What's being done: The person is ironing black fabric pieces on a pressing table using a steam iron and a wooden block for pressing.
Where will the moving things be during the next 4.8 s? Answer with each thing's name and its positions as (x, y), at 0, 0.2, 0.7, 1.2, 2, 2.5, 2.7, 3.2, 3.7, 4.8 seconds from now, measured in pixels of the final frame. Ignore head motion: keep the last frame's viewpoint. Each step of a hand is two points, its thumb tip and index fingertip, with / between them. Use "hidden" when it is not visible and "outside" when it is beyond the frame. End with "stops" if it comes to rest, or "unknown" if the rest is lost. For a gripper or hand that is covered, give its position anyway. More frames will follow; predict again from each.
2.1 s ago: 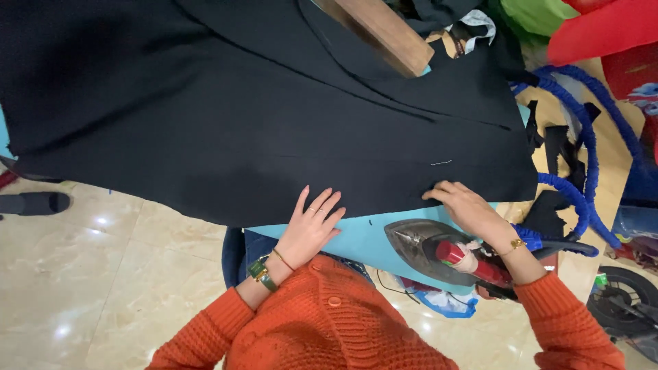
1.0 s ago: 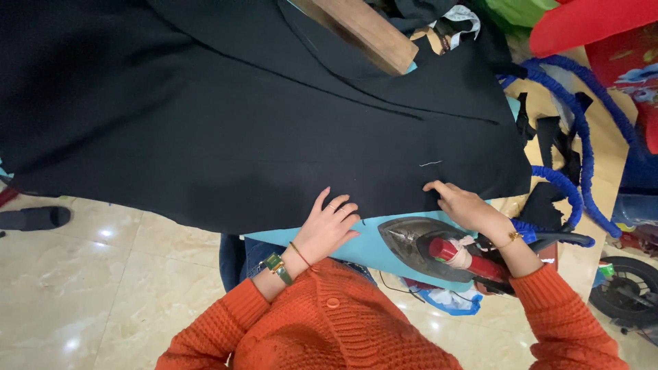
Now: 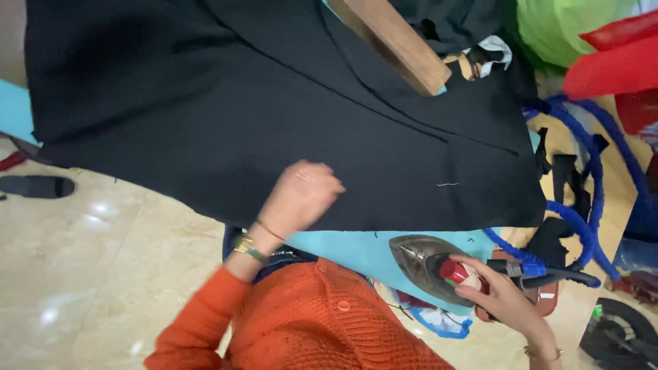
steam iron with red handle: (454, 271) (449, 271) (336, 176) (183, 152) (317, 205) (447, 261) (442, 259) (372, 292) stops
black fabric piece with seams: (293, 128) (293, 128) (293, 128) (293, 128) (293, 128) (293, 128) (293, 128) (296, 117) (347, 133) (341, 143)
left hand: (333, 196)/(340, 191) (250, 165)/(252, 146) (200, 159)/(197, 132) (188, 172)/(178, 118) (180, 175)/(175, 114) (223, 177)/(211, 138) (242, 194)/(232, 155) (218, 213)/(200, 170) (262, 217)/(248, 195) (171, 177)/(146, 158)
right hand: (456, 286)/(448, 258) (450, 287)/(450, 254) (352, 178)/(365, 157) (243, 160)/(256, 134) (375, 218)/(383, 203) (479, 265)/(479, 262) (482, 249)/(481, 242) (473, 181)/(461, 171) (556, 172)/(550, 165) (265, 119)/(251, 103)

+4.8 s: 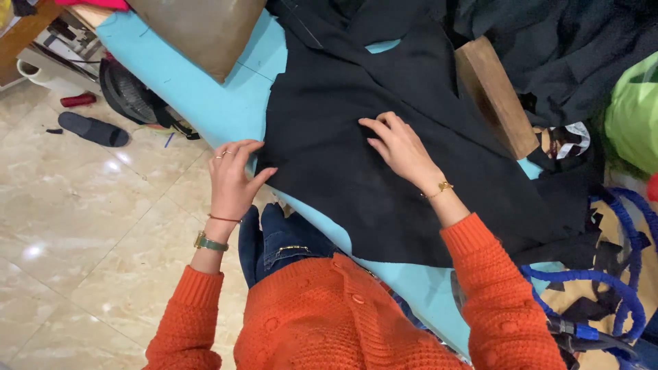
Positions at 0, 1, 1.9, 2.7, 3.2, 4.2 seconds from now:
black fabric piece with seams: (406, 175) (417, 168) (412, 160) (401, 158) (413, 165) (427, 163)
left hand: (274, 168)/(262, 146) (315, 169)/(314, 162) (284, 165)/(272, 156) (268, 140)/(264, 142) (266, 156)/(281, 157) (332, 164)/(321, 155)
right hand: (371, 140)/(362, 123) (315, 126)/(292, 120) (321, 105)/(307, 80) (380, 203)/(381, 179) (270, 225)/(288, 166) (315, 186)/(296, 162)

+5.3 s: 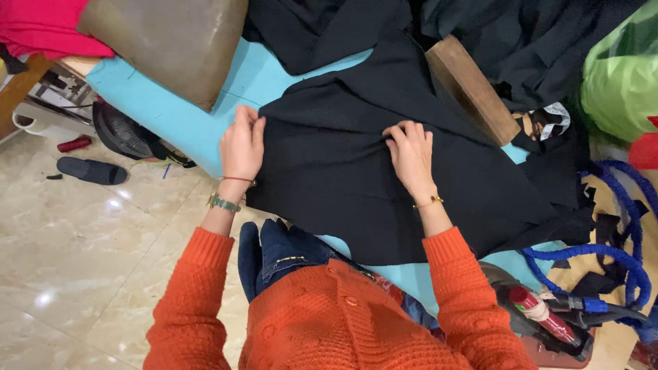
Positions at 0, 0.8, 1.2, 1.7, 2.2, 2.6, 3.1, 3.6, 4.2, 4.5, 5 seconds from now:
steam iron with red handle: (519, 305) (519, 305) (519, 305) (519, 305) (516, 301) (425, 236) (350, 199) (305, 192) (333, 198) (417, 230) (514, 312)
left hand: (264, 122)/(256, 122) (308, 191)/(304, 158) (324, 206)/(311, 170) (367, 257)/(371, 230) (362, 261)/(369, 239) (337, 266)/(344, 238) (317, 227)/(307, 205) (307, 241)/(301, 218) (286, 220)/(276, 208) (304, 210)/(291, 179) (302, 204)/(289, 177)
right hand: (389, 142)/(386, 137) (348, 200)/(349, 172) (412, 226)/(427, 200) (476, 288)/(497, 252) (509, 312)/(516, 290) (434, 231)/(440, 211) (364, 194)/(371, 175) (316, 195)/(323, 172) (340, 202)/(348, 182) (418, 235)/(428, 221) (536, 304)/(528, 310)

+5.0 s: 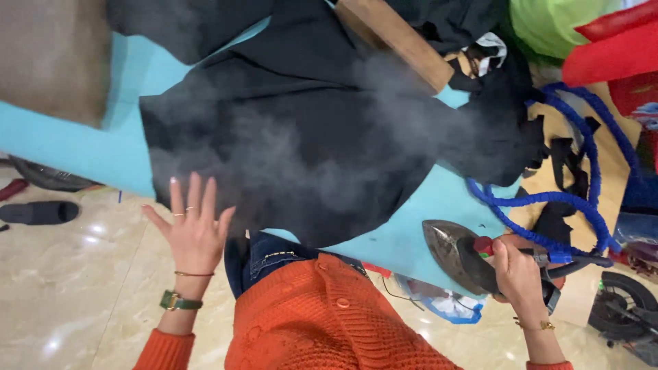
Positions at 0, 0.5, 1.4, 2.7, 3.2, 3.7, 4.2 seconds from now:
black fabric piece with seams: (308, 144) (303, 144) (227, 146) (238, 159) outside outside outside
black fabric piece with tapered sleeve: (195, 23) (195, 23) (195, 23) (195, 23) (195, 23) (195, 23) outside
left hand: (234, 204)/(213, 179) (171, 141)/(131, 125) outside (176, 157)/(171, 152) outside outside outside
right hand: (497, 245)/(493, 252) (483, 205)/(489, 188) (384, 181)/(384, 152) (363, 128)/(364, 124) outside outside outside

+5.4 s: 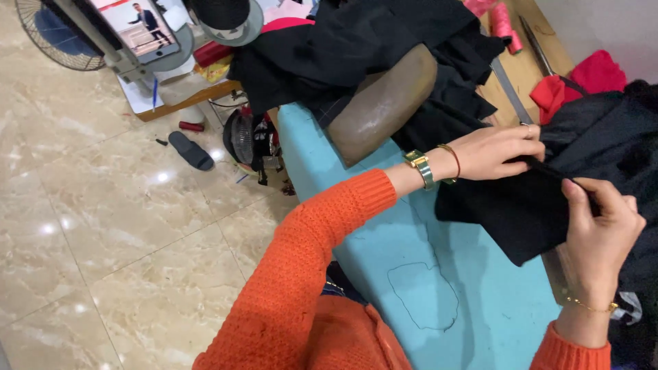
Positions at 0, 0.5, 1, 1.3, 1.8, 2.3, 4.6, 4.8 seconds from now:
black fabric piece with tapered sleeve: (504, 195) (494, 261) (484, 331) (504, 339) (497, 259) (438, 227) (394, 222) (406, 223)
left hand: (526, 166)/(534, 160) (389, 138)/(404, 128) (521, 291)/(540, 288) (507, 281)/(502, 281) (483, 143)/(481, 139) (420, 198)/(416, 191) (417, 100)/(408, 97) (426, 128)/(424, 120)

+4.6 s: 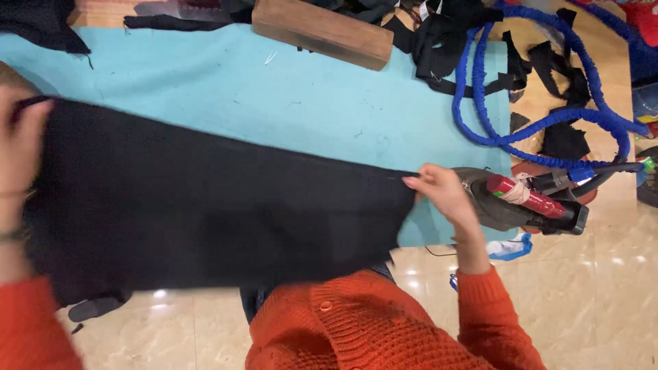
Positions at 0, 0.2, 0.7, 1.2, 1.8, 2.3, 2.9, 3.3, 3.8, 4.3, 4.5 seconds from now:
steam iron with red handle: (509, 201) (509, 201) (509, 201) (491, 198) (384, 177) (272, 149) (398, 174) (366, 171) (198, 136) (256, 145) (327, 159)
black fabric piece with tapered sleeve: (206, 211) (227, 183) (180, 181) stops
left hand: (48, 101)/(35, 114) (116, 97)/(95, 99) (138, 98)/(120, 90) (348, 225)/(336, 192) (347, 230)/(334, 201) (344, 230)/(332, 204) (340, 227)/(333, 209) (319, 226)/(306, 211) (298, 237)/(278, 222) (302, 233)/(286, 216) (317, 228)/(304, 210)
right hand: (406, 181)/(424, 187) (395, 168)/(405, 174) (367, 190)/(368, 162) (493, 206)/(495, 175) (373, 174)/(386, 156) (243, 138)/(263, 119) (391, 166)/(406, 151) (361, 172)/(369, 147) (172, 121)/(196, 98) (232, 124)/(255, 111) (316, 147)/(334, 132)

